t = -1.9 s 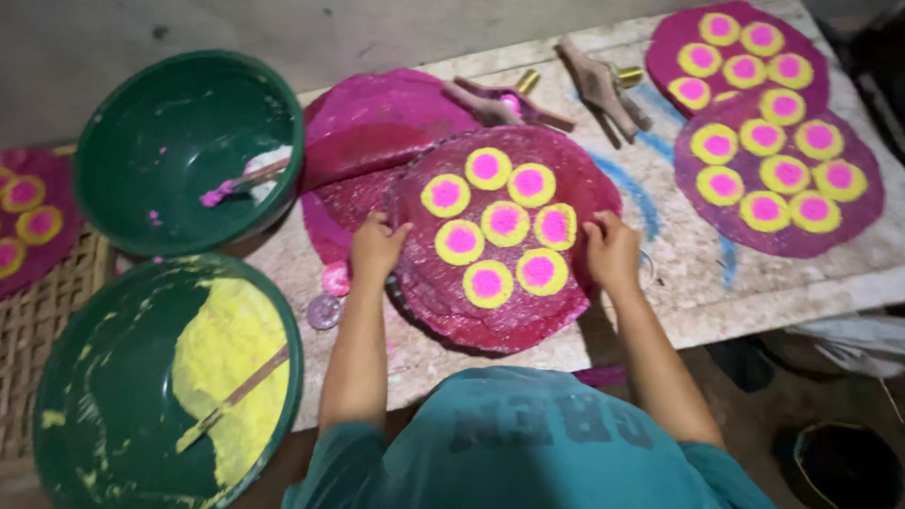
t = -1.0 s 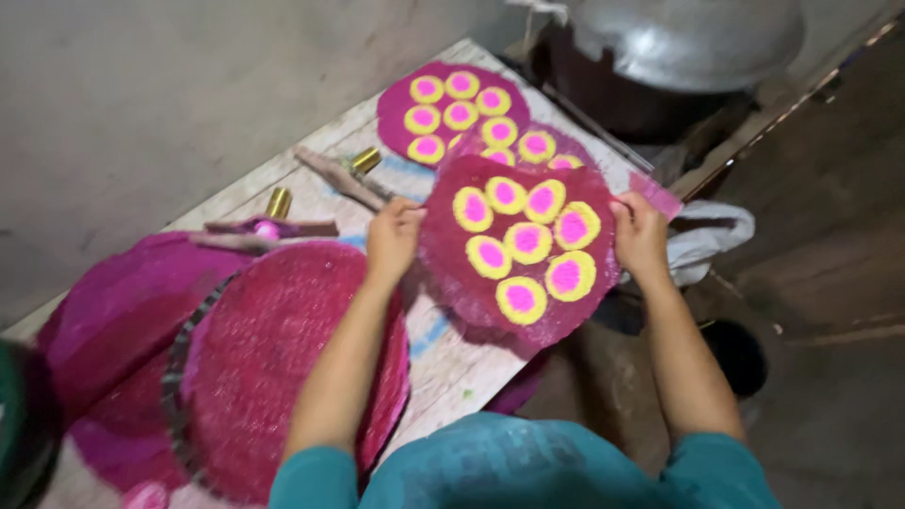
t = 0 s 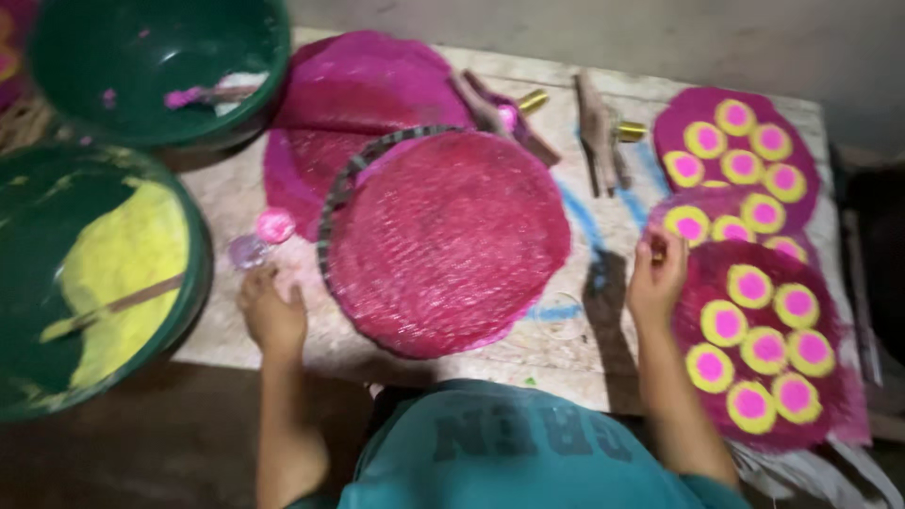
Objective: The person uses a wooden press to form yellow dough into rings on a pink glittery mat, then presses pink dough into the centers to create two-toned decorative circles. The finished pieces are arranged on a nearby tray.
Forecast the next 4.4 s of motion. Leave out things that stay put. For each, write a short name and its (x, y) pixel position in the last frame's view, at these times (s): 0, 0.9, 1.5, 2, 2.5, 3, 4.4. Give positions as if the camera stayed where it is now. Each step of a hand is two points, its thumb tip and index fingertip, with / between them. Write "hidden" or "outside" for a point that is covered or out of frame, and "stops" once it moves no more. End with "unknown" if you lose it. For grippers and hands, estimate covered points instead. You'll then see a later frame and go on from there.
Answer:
wooden press half with brass barrel: (614, 131) (627, 143) (512, 179) (317, 342) (143, 356) (109, 356) (23, 365)
wooden press half with white plunger: (594, 131) (607, 132) (527, 175) (346, 364) (323, 289) (77, 273) outside
thin white ring mold: (535, 314) (535, 314) (535, 314) (535, 314) (535, 314) (535, 314) (358, 234)
left hand: (300, 284)/(274, 262) (266, 271)/(254, 252) (315, 241)/(296, 195) (254, 353)/(289, 314) (52, 385)/(106, 352) (144, 325)/(182, 305) (35, 349)/(42, 313)
right hand: (642, 244)/(651, 231) (567, 163)/(622, 126) (496, 220)/(498, 221) (277, 343)/(309, 303) (229, 249)/(217, 229) (512, 219)/(519, 179) (356, 282)/(359, 272)

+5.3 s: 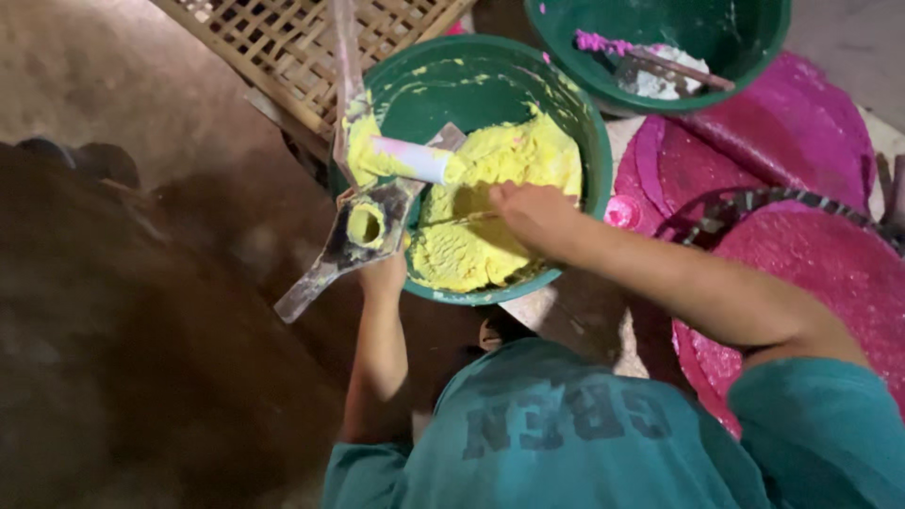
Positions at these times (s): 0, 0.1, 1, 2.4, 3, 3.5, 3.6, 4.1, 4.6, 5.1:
wooden press half with brass barrel: (366, 226) (362, 228) (365, 219) (458, 182) (473, 158) (468, 205) (486, 209) (464, 206) (450, 182) (455, 171)
wooden press half with white plunger: (361, 141) (353, 143) (363, 140) (485, 74) (489, 68) (512, 119) (529, 128) (497, 148) (470, 115) (430, 76)
wooden spatula with yellow dough: (474, 218) (473, 201) (513, 274) (524, 215) (564, 197) (555, 190) (565, 206) (557, 218) (547, 209) (525, 175)
left hand: (400, 222)/(384, 198) (397, 222)/(375, 197) (398, 204)/(371, 184) (490, 157)/(465, 122) (487, 156)/(460, 101) (509, 211)/(495, 154) (505, 206)/(490, 145) (490, 222)/(486, 176) (474, 195)/(465, 145) (466, 173)/(454, 137)
right hand: (510, 212)/(503, 196) (522, 207)/(508, 185) (572, 286)/(535, 267) (562, 252)/(548, 210) (622, 227)/(602, 204) (627, 204)/(614, 190) (625, 211)/(603, 199) (667, 253)/(642, 226) (633, 245)/(604, 214) (559, 231)/(551, 211)

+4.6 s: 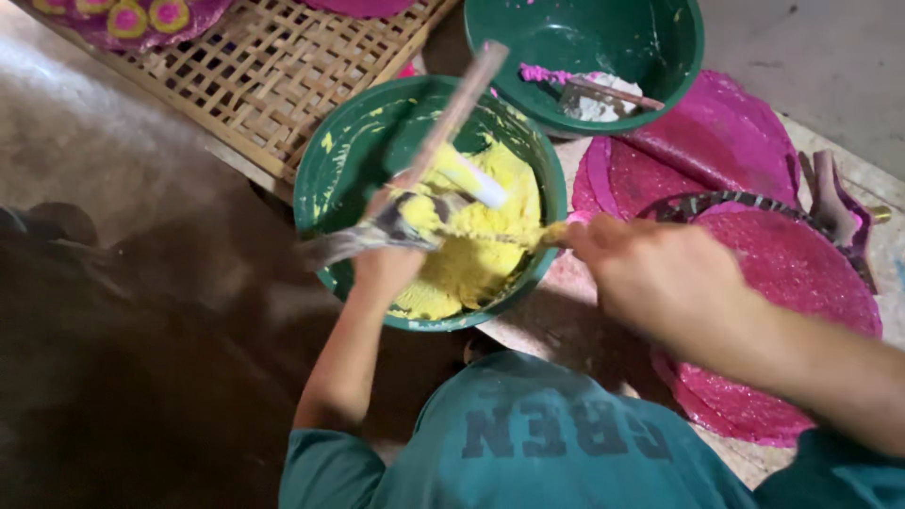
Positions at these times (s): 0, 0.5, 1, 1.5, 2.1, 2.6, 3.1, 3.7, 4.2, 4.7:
wooden press half with brass barrel: (414, 218) (419, 208) (434, 227) (344, 201) (283, 279) (289, 308) (333, 306) (713, 349) (896, 456) (889, 370)
wooden press half with white plunger: (428, 156) (389, 122) (423, 122) (317, 125) (240, 193) (251, 212) (305, 223) outside outside outside
thin white ring mold: (701, 308) (701, 308) (701, 308) (701, 308) (701, 308) (701, 308) (701, 308) (701, 308) (701, 308) (720, 328)
wooden spatula with yellow dough: (509, 238) (488, 208) (498, 231) (507, 225) (456, 275) stops
left hand: (438, 229)/(426, 183) (429, 209)/(416, 176) (429, 199)/(376, 146) (350, 190)/(288, 151) (318, 255)/(224, 238) (335, 298)/(312, 282) (376, 304)/(337, 274) (748, 392)/(752, 342) outside (783, 345)/(814, 302)
right hand: (588, 265)/(559, 238) (522, 258)/(513, 240) (540, 246)/(525, 242) (528, 239)/(518, 226) (478, 199)/(471, 194) (442, 175)/(443, 121) (439, 216)/(439, 169) outside outside outside

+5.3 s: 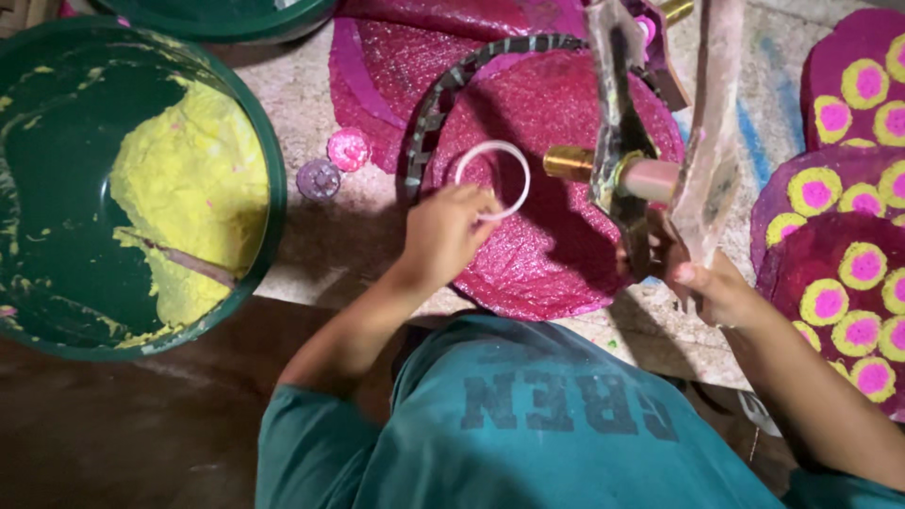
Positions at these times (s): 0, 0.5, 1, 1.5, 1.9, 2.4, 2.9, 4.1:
wooden press half with brass barrel: (615, 170) (518, 251) (499, 215) (500, 181) (493, 211) (615, 123) (673, 142) (670, 171)
wooden press half with white plunger: (703, 181) (593, 219) (531, 177) (541, 161) (529, 181) (686, 113) (748, 156) (737, 190)
thin white ring mold: (492, 180) (490, 214) (490, 214) (490, 214) (490, 214) (496, 213) (502, 215) (503, 188)
round woven tray stacked with pink glittery mats: (544, 180) (544, 180) (544, 180) (544, 180) (544, 180) (544, 180) (544, 180) (542, 160)
left hand: (495, 222)/(492, 215) (393, 140)/(487, 87) (371, 107)/(399, 102) (398, 73)/(421, 80) (392, 95)/(410, 104) (505, 226)/(483, 138) (504, 254)/(485, 169) (484, 204)/(483, 177)
right hand: (685, 270)/(638, 214) (634, 245)/(586, 274) (582, 199)/(572, 246) (578, 189)/(578, 203) (566, 204)/(568, 248) (721, 156)/(653, 160) (767, 220)/(673, 186) (752, 250)/(674, 211)

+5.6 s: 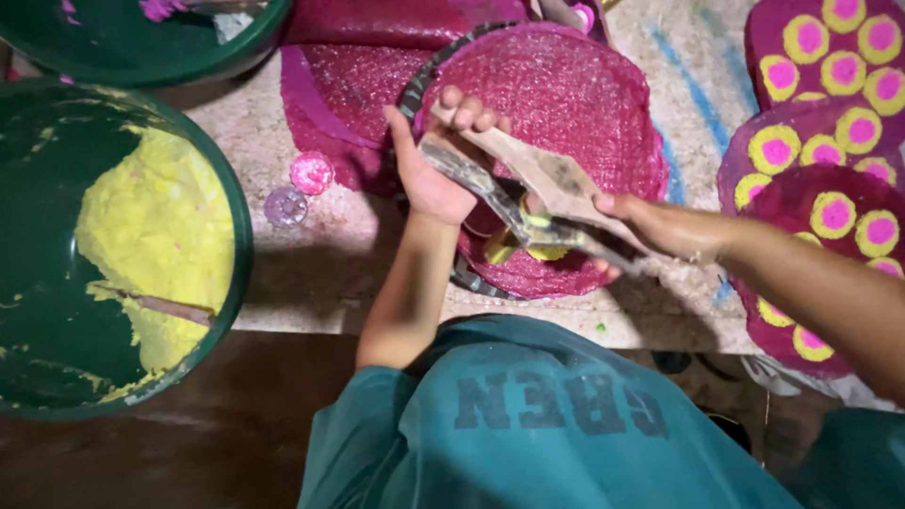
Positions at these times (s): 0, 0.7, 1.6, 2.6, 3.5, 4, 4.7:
wooden press half with brass barrel: (526, 222) (506, 180) (609, 122) (440, 288) outside outside outside
wooden press half with white plunger: (559, 178) (523, 151) (659, 105) (536, 316) outside outside outside
thin white ring mold: (485, 209) (485, 209) (493, 203) (454, 120) stops
wooden spatula with yellow dough: (153, 304) (153, 304) (153, 304) (153, 304) (66, 301) (16, 299) (92, 334)
left hand: (381, 107)/(447, 106) (381, 87)/(413, 107) (501, 223)/(484, 143) (504, 379)/(550, 295) (21, 426)/(49, 392) outside outside
right hand: (600, 195)/(587, 251) (559, 170)/(574, 187) (700, 145)/(651, 184) (585, 346)/(594, 260) outside (54, 304)/(43, 281) (119, 322)/(89, 328)

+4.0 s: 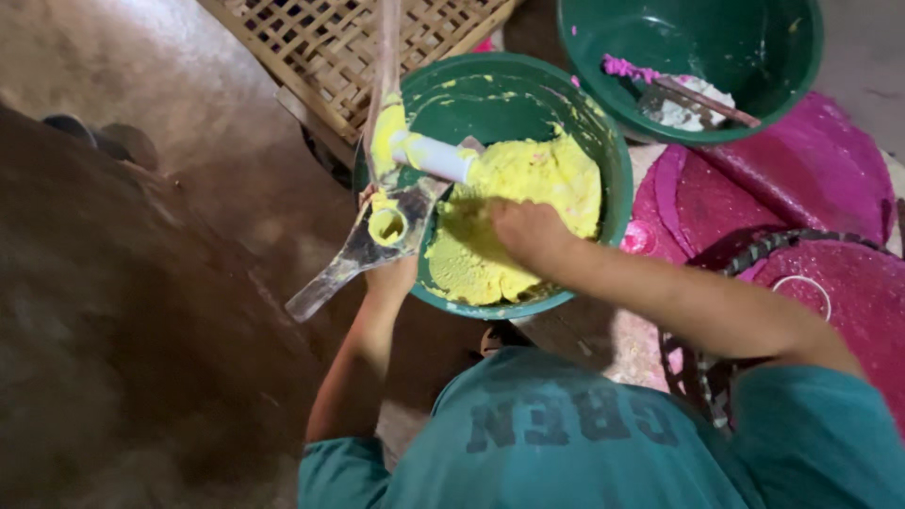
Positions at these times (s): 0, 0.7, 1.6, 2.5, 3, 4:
wooden press half with brass barrel: (386, 226) (391, 211) (513, 236) (491, 181) (425, 152) (872, 471)
wooden press half with white plunger: (387, 139) (391, 122) (574, 176) (492, 72) (455, 33) outside
wooden spatula with yellow dough: (474, 209) (514, 270) (588, 251) (548, 178) (513, 246) (491, 260)
left hand: (418, 219)/(390, 192) (422, 207)/(392, 178) (524, 248)/(530, 194) (514, 185)/(494, 134) (474, 185)/(461, 154) (859, 499)/outside
right hand: (495, 231)/(501, 212) (558, 284)/(527, 269) (698, 299)/(674, 264) (603, 241)/(592, 214) (567, 260)/(550, 214) outside

